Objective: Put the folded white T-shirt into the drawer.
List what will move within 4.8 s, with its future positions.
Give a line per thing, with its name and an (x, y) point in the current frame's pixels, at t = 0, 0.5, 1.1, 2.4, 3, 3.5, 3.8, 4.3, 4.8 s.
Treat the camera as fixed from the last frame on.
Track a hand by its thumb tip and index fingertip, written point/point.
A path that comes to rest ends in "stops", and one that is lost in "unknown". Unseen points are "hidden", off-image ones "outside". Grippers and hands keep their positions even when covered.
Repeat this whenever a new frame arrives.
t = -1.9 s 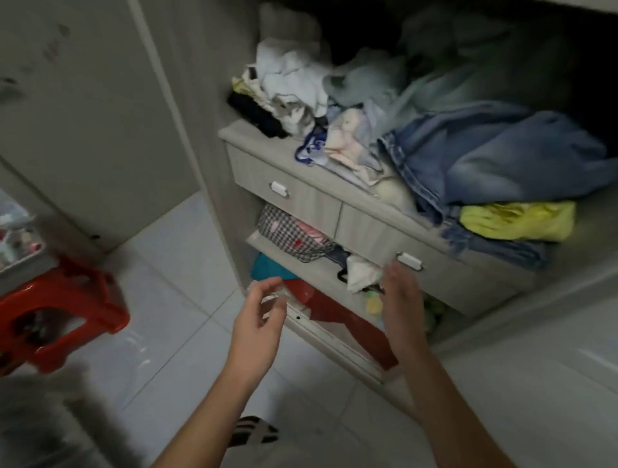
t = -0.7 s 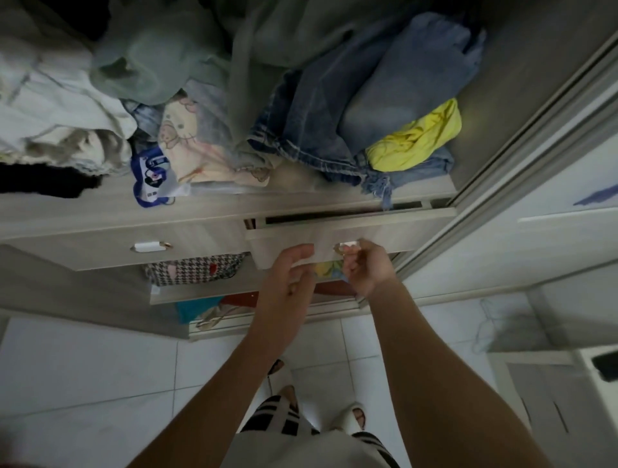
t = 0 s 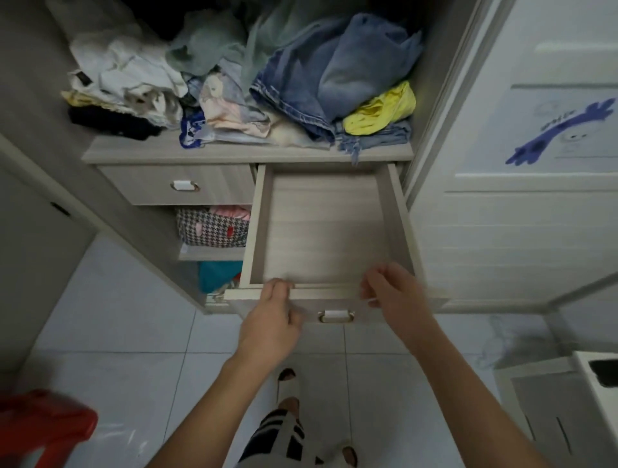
light wooden drawer: (330, 241) (336, 268) (339, 249) stops
left hand: (293, 306)/(292, 285) (291, 353)/(292, 345) (515, 462)/outside outside outside outside outside outside outside
right hand: (370, 274)/(366, 282) (378, 349)/(379, 356) outside outside outside outside outside outside outside

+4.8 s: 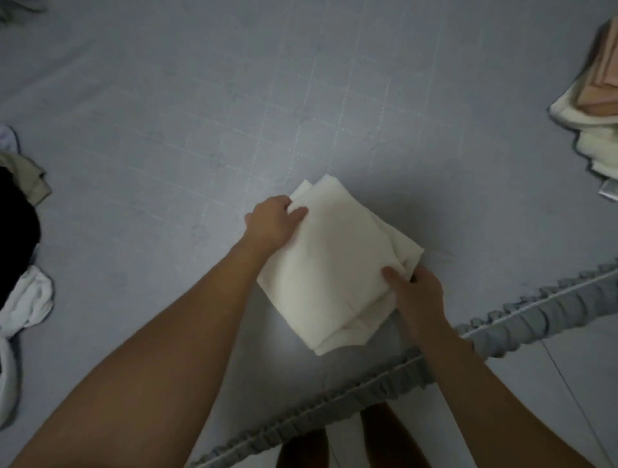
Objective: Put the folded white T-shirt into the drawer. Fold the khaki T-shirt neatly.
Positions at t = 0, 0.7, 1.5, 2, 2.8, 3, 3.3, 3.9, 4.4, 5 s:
folded white T-shirt: (336, 265) (319, 266) hidden hidden outside outside outside outside hidden hidden
left hand: (304, 205)/(293, 213) (285, 220)/(270, 213) unknown
right hand: (384, 268)/(392, 260) (355, 266)/(367, 259) unknown

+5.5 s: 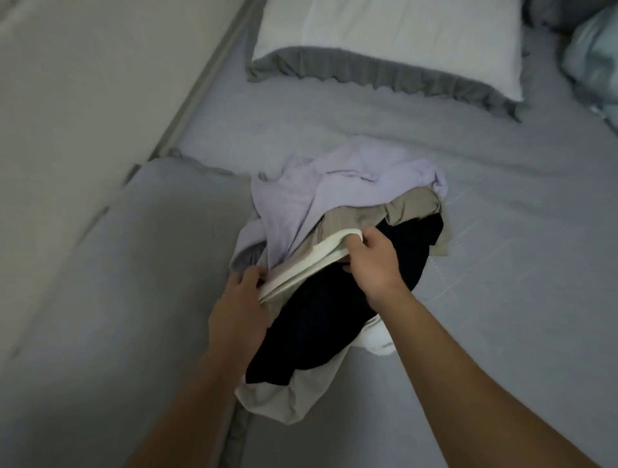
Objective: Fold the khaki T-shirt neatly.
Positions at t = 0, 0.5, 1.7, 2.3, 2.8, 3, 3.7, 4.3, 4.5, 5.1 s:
khaki T-shirt with white collar: (343, 224) outside hidden hidden hidden hidden hidden hidden hidden hidden

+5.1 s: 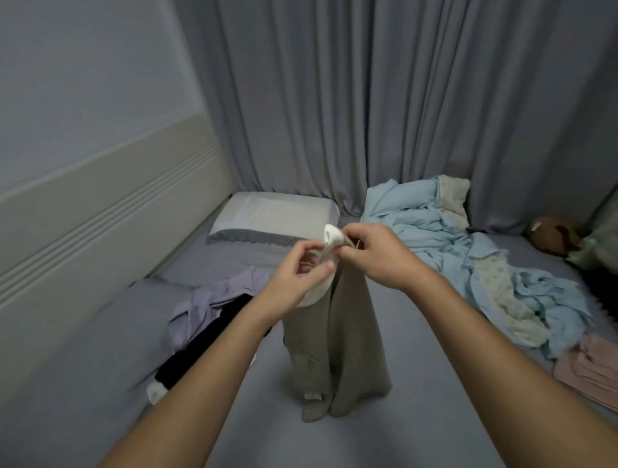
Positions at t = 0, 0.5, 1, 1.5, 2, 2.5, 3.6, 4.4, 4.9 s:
khaki T-shirt with white collar: (336, 333) (330, 347) (318, 336) (350, 310) (350, 379) (347, 394) (349, 396) (346, 408) (345, 403)
left hand: (334, 267)/(330, 254) (271, 253)/(270, 247) (249, 228)/(240, 219) (318, 234)/(319, 230) (323, 392)/(323, 376) (299, 434)/(276, 440) outside outside (264, 460)/(273, 455)
right hand: (336, 249)/(343, 255) (390, 247)/(391, 248) (427, 281)/(418, 273) (412, 256)/(421, 265) (374, 396)/(385, 381) outside outside outside outside

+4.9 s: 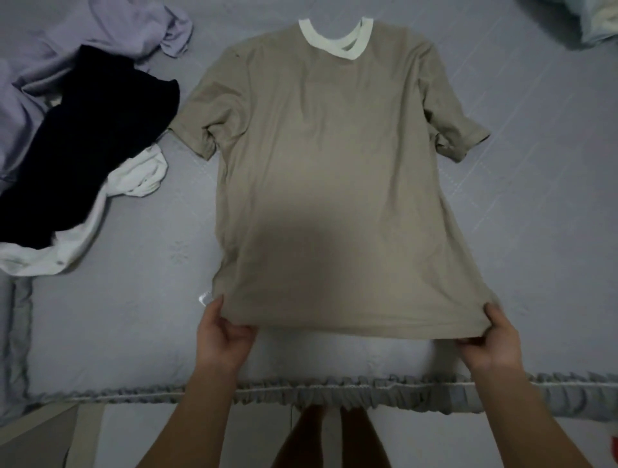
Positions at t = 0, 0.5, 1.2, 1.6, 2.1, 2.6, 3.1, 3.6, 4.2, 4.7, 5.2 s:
khaki T-shirt with white collar: (336, 188) (334, 190) (331, 195) (329, 190) (336, 190) (357, 164) (340, 167) (346, 168) (361, 155) (340, 169) (325, 214)
left hand: (230, 294)/(241, 283) (226, 324)/(239, 322) (222, 333)/(209, 328) (223, 325)/(207, 314) (390, 251)/(382, 216) (413, 211)/(401, 209) (439, 100)/(440, 78) (453, 72)/(453, 61) (464, 82)/(465, 50) (445, 118)/(440, 93) (374, 261)/(337, 246)
right hand: (480, 301)/(471, 290) (448, 316)/(437, 322) (460, 323)/(480, 339) (456, 292)/(457, 294) (464, 163)/(479, 166) (542, 83)/(543, 85) (466, 144)/(466, 145) (490, 158)/(485, 165) (519, 120)/(511, 131) (488, 165)/(482, 165) (441, 289)/(443, 286)

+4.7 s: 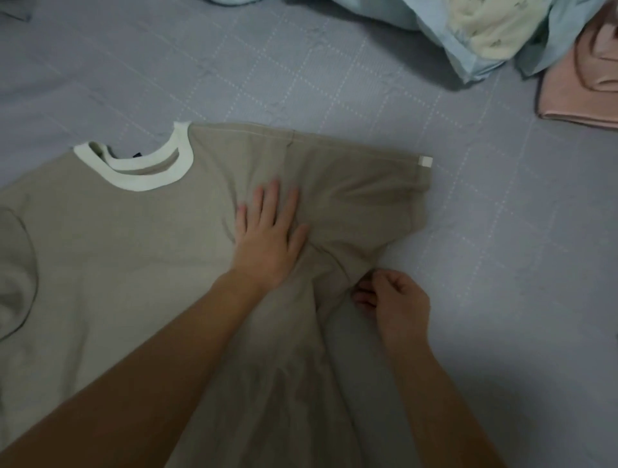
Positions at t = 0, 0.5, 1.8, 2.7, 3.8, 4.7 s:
khaki T-shirt with white collar: (164, 338) (186, 371) (230, 350) (223, 340) (132, 322) (130, 325)
left hand: (302, 226)/(291, 189) outside/(182, 452) outside outside outside outside
right hand: (376, 278)/(367, 280) outside outside (50, 349)/(49, 297) outside/(5, 168) outside

